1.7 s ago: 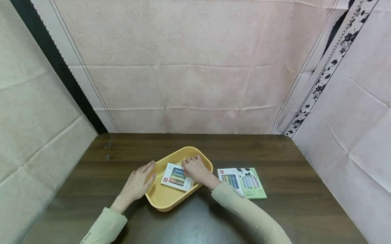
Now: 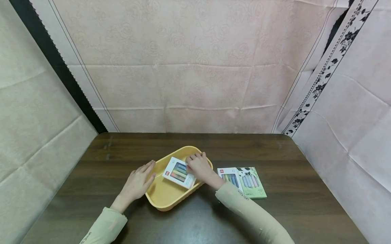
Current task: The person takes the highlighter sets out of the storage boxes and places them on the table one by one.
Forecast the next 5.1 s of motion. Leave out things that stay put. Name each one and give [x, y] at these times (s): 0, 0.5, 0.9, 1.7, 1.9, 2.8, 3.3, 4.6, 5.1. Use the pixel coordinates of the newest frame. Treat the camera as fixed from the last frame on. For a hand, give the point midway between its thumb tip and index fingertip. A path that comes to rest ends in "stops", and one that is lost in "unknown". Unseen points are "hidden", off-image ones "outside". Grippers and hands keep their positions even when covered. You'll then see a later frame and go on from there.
white highlighter set box: [180, 173] [180, 171] [180, 171] [181, 169] [183, 167] [186, 165] [189, 165] [197, 165] [202, 164]
right hand: [187, 165] [187, 164] [187, 164] [189, 162] [191, 160] [195, 158] [198, 157] [205, 157] [211, 158]

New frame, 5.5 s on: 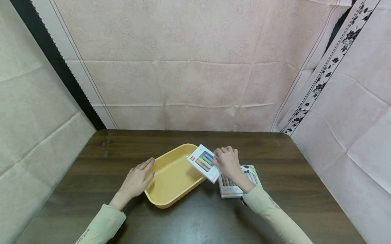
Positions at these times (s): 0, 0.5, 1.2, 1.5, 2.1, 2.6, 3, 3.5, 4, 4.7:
white highlighter set box: [205, 163] [208, 164] [212, 166] [213, 167] [218, 168] [222, 168] [225, 168] [228, 169] [234, 170] [242, 170]
right hand: [214, 156] [216, 158] [220, 160] [222, 161] [226, 163] [230, 165] [233, 166] [236, 166] [242, 167] [250, 167]

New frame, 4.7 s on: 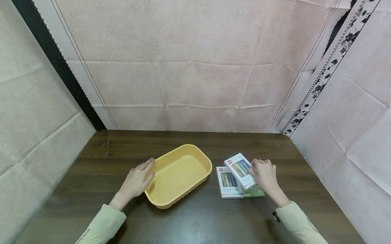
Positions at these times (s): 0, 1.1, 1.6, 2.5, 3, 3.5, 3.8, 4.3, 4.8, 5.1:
white highlighter set box: [242, 170] [254, 173] [259, 176] [263, 179] [265, 179] [268, 178] [269, 178] stops
right hand: [250, 167] [263, 171] [268, 174] [272, 177] [274, 177] [278, 178] stops

